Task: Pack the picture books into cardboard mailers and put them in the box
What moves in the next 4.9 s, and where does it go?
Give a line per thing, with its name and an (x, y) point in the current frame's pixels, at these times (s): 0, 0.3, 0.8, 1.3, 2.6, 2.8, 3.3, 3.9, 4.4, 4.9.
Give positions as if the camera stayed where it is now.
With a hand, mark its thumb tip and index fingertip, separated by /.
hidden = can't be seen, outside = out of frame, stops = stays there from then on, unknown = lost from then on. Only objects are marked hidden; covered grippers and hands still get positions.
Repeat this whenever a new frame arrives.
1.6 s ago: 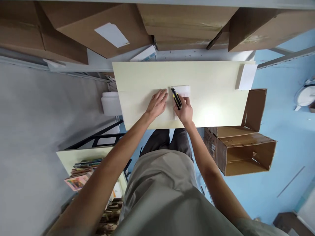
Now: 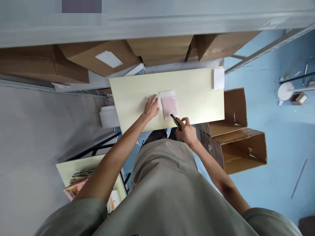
yellow and black utility knife: (178, 123) (216, 65) outside outside stops
pink picture book in white sleeve: (169, 105) (169, 105) (169, 105) (169, 104) (163, 87) (144, 91) (125, 84) (142, 92) (139, 72) (150, 88)
left hand: (160, 108)/(159, 100) (177, 87)/(178, 75) (233, 22)/outside (169, 114)/(165, 111) (141, 88)/(156, 93) (127, 99)/(134, 107) (140, 113)/(136, 94) (127, 103)/(139, 100) (148, 94)/(150, 94) (122, 98)/(138, 93)
right hand: (180, 128)/(177, 118) (215, 76)/(219, 55) outside (186, 102)/(183, 101) (167, 95)/(166, 94) (148, 101)/(152, 97) (106, 109)/(118, 91) (154, 88)/(155, 98) (137, 99)/(142, 83) (156, 85)/(159, 94)

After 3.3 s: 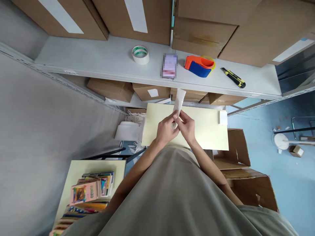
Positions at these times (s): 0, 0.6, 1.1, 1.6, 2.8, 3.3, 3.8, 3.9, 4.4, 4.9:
pink picture book in white sleeve: (179, 107) (187, 112) (188, 103) (192, 111) (164, 112) (155, 114) stops
left hand: (182, 123)/(182, 113) (183, 115)/(182, 116) (190, 114)/(189, 114) (182, 112)/(182, 113) (156, 117)/(154, 119) (149, 118)/(151, 115) (142, 125)/(142, 121) (139, 130)/(138, 125) (99, 206)/(104, 197) outside
right hand: (173, 115)/(173, 110) (198, 110)/(192, 117) (188, 114)/(187, 108) (200, 110)/(194, 115) (169, 115)/(169, 113) (160, 116)/(160, 113) (157, 119)/(159, 118) (155, 121)/(157, 119) (120, 170)/(122, 165) outside

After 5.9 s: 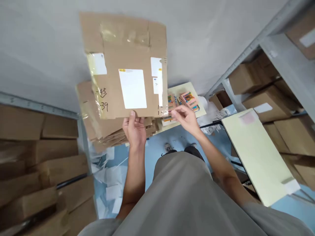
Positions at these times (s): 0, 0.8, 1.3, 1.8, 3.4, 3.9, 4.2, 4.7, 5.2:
cardboard mailer with white labels: (128, 69) (267, 136) (262, 147) (267, 148) (271, 148) (264, 148) (263, 147) (261, 144) (263, 144)
left hand: (133, 111)/(132, 112) (267, 123)/(261, 122) (261, 133)/(261, 130) (269, 130)/(265, 132) (271, 138)/(268, 137) (270, 137)/(260, 134) (270, 136)/(260, 135) (264, 134)/(253, 131) (279, 134)/(283, 132)
right hand: (171, 112)/(173, 114) (295, 159)/(295, 157) (284, 164)/(281, 163) (292, 163)/(280, 159) (294, 158)/(286, 158) (286, 159)/(270, 152) (284, 158)/(268, 152) (282, 153)/(268, 154) (294, 152)/(293, 151)

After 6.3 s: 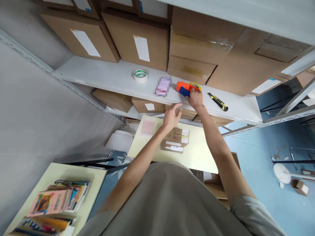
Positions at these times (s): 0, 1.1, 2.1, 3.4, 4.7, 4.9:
orange and blue tape dispenser: (188, 89) hidden (185, 130) (185, 141) (202, 148) (200, 147)
left hand: (181, 109)/(183, 105) (158, 128)/(162, 131) (162, 128)/(162, 131) (169, 137)/(166, 138) stops

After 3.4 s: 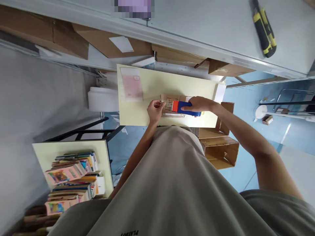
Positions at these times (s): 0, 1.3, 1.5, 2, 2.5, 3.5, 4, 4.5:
cardboard mailer with white labels: (173, 104) (173, 104) (173, 104) (181, 106) (196, 117) (179, 106) (176, 96) (174, 100)
orange and blue tape dispenser: (187, 108) (207, 108) (204, 108) (208, 108) outside (220, 8) stops
left hand: (165, 102)/(161, 102) (166, 102)/(162, 104) (165, 103)/(162, 104) (170, 100)/(167, 96) (222, 52)/(232, 6) (169, 103)/(166, 106) (161, 111)/(160, 104) (158, 91)/(159, 92)
right hand: (180, 111)/(189, 112) (200, 111)/(202, 112) (203, 109)/(206, 110) (206, 109)/(209, 112) (229, 22)/outside (193, 107)/(192, 99) (193, 113)/(195, 101) (196, 97)/(190, 97)

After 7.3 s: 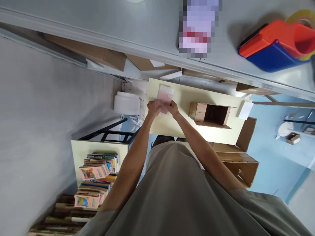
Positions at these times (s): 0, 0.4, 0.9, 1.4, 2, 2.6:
pink picture book in white sleeve: (164, 98) (177, 109) (237, 130) (246, 136) (224, 127) (220, 126)
cardboard mailer with white labels: (211, 115) (211, 115) (211, 115) (211, 115) (196, 112) (190, 112)
left hand: (159, 107)/(159, 101) (168, 107)/(163, 103) (216, 122)/(209, 120) (224, 129)/(216, 122) (200, 128)/(191, 121) (200, 120)/(204, 118)
right hand: (164, 103)/(165, 103) (173, 110)/(173, 112) (228, 135)/(215, 130) (244, 135)/(226, 129) (212, 117)/(218, 111) (216, 120)/(212, 118)

